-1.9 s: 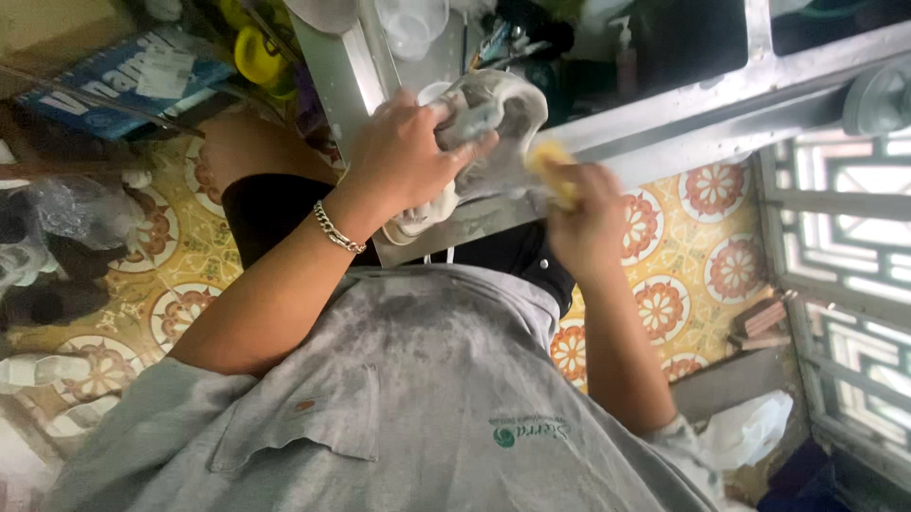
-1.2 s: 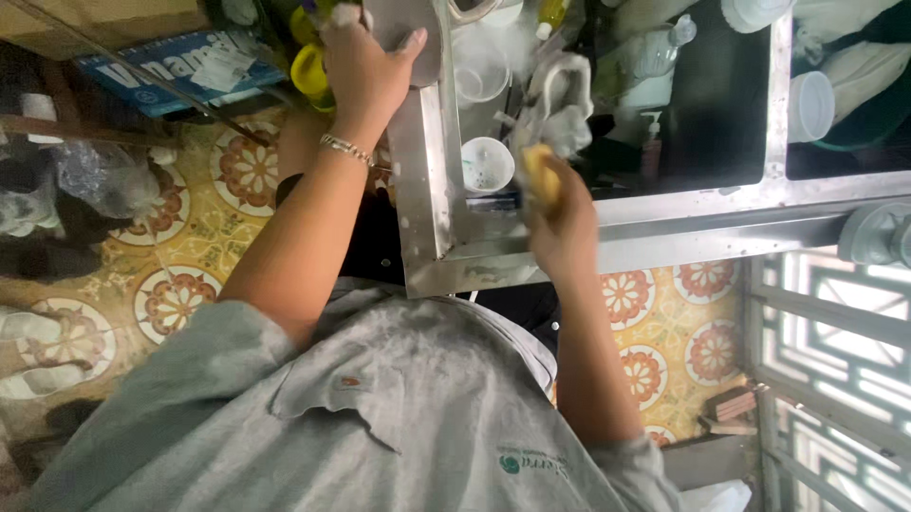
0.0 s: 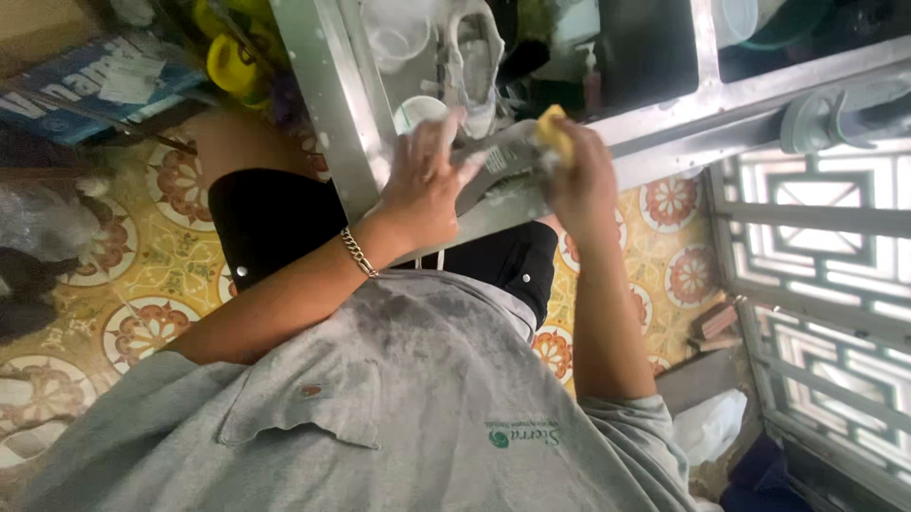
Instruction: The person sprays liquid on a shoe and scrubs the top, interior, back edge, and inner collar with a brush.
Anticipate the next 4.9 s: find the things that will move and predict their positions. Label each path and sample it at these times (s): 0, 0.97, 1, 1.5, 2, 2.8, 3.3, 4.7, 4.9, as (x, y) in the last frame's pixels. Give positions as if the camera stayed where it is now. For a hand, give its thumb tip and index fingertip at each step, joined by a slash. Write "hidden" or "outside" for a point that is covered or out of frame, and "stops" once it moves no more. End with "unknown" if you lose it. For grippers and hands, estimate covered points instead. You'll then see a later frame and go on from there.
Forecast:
yellow scrub brush: (552, 138) (540, 128) (532, 127) (541, 132) (530, 132) (472, 154) (442, 166) (431, 176) (450, 150)
left hand: (450, 193)/(476, 165) (477, 215)/(486, 189) (479, 214)/(488, 187) (482, 218)/(482, 192) (466, 219)/(463, 207) (453, 213)/(442, 217) (440, 216)/(440, 211) (432, 217)/(433, 217) (429, 216)/(433, 215)
right hand: (567, 167)/(562, 119) (549, 156)/(538, 139) (533, 163)/(525, 156) (534, 157)/(527, 154) (520, 163)/(515, 167) (488, 174)/(474, 166) (466, 179)/(460, 186) (456, 184)/(452, 198) (471, 170)/(462, 178)

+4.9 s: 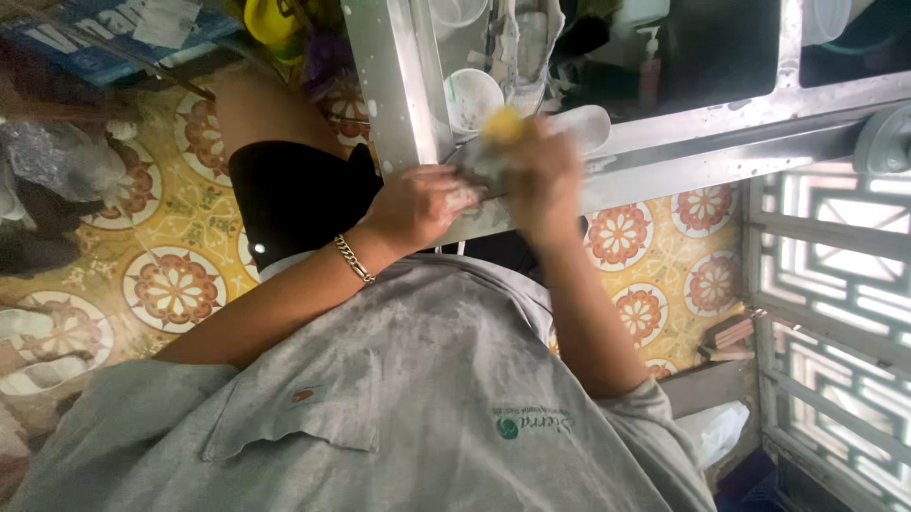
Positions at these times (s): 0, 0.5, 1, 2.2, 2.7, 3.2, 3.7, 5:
yellow scrub brush: (503, 131) (537, 118) (554, 129) (606, 123) (703, 129) (694, 181) (573, 151) (516, 146)
grey shoe insole: (527, 146) (521, 151) (524, 151) (531, 146) (544, 144) (578, 132) (520, 163) (499, 159)
left hand: (472, 198)/(475, 198) (473, 199)/(474, 202) (471, 198)/(476, 198) (469, 201)/(479, 200) (528, 168)/(509, 171) (642, 64)/(637, 52) (456, 190)/(482, 164) (489, 195)/(501, 182)
right hand: (522, 154)/(513, 162) (535, 151)/(525, 156) (550, 158)/(546, 165) (597, 148)/(588, 153) (699, 139)/(708, 123) (704, 189)/(706, 172) (565, 175)/(583, 146) (543, 165)/(536, 153)

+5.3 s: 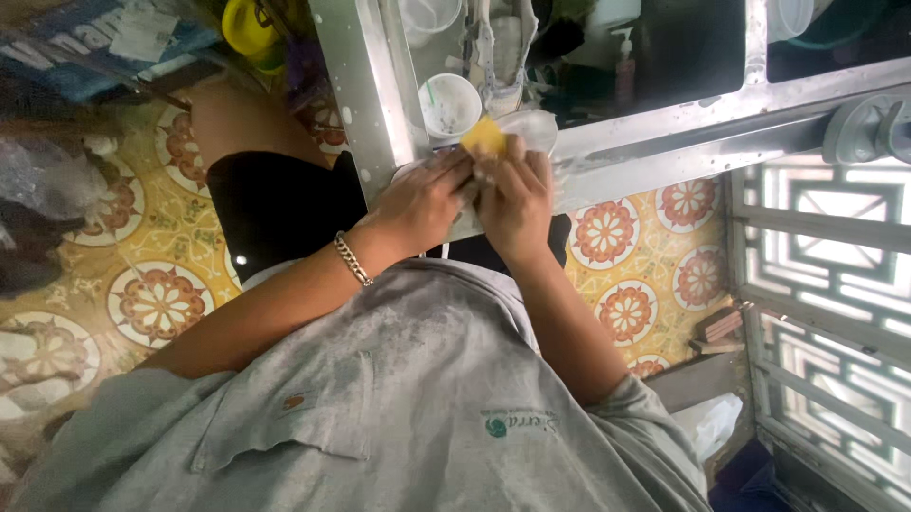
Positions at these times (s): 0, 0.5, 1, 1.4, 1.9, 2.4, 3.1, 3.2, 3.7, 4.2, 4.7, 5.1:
yellow scrub brush: (484, 142) (520, 116) (547, 113) (503, 133) (560, 119) (494, 141) (544, 121) (481, 144) (545, 123) (500, 140) (505, 131) (514, 138)
grey shoe insole: (477, 159) (486, 154) (499, 155) (482, 164) (506, 161) (480, 164) (498, 163) (477, 164) (498, 161) (476, 169) stops
left hand: (470, 195)/(480, 184) (462, 194)/(479, 183) (460, 192)/(472, 191) (462, 197)/(465, 201) (472, 199)/(467, 210) (449, 200)/(459, 204) (461, 197)/(465, 216) (457, 201)/(456, 219) (450, 201)/(471, 203) (446, 200)/(455, 207) (452, 198)/(468, 204) (443, 195)/(459, 192)
right hand: (511, 163)/(497, 154) (526, 141)/(511, 143) (536, 142)/(527, 142) (517, 158)/(511, 152) (539, 144)/(531, 142) (502, 162)/(494, 165) (529, 152)/(522, 150) (503, 164)/(495, 163) (532, 151)/(525, 144) (510, 167)/(501, 169) (506, 156)/(496, 152) (517, 171)/(504, 162)

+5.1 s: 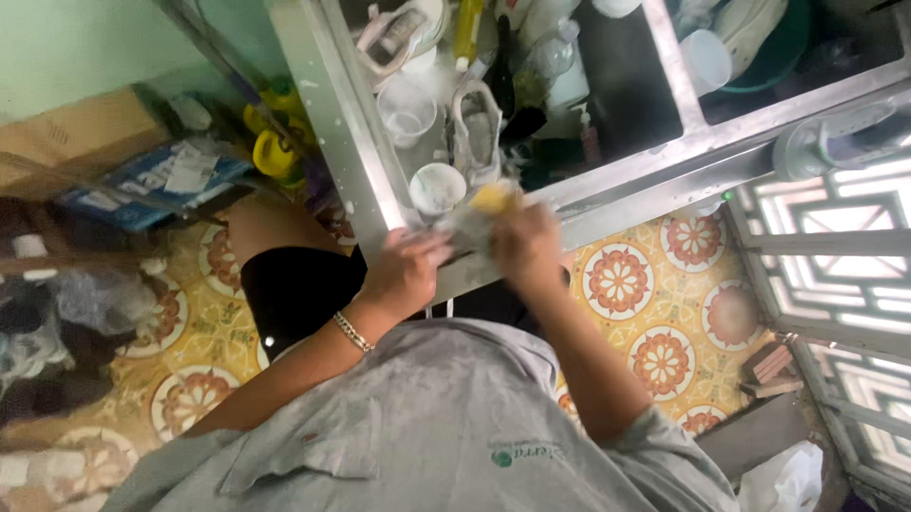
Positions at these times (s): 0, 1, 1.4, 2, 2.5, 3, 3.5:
yellow scrub brush: (491, 202) (488, 200) (468, 222) (494, 226) (436, 248) (419, 251) (523, 181)
grey shoe insole: (463, 228) (457, 222) (456, 218) (450, 219) (451, 216) (443, 216) (412, 216)
left hand: (437, 258)/(452, 254) (442, 260)/(414, 229) (439, 259)/(414, 228) (427, 260)/(436, 252) (435, 269)/(434, 231) (433, 273)/(435, 240) (413, 242)/(400, 188)
right hand: (498, 229)/(485, 223) (494, 223)/(489, 226) (487, 240)/(480, 241) (499, 241)/(495, 220) (446, 258)/(440, 265) (435, 259)/(434, 270) (524, 200)/(519, 189)

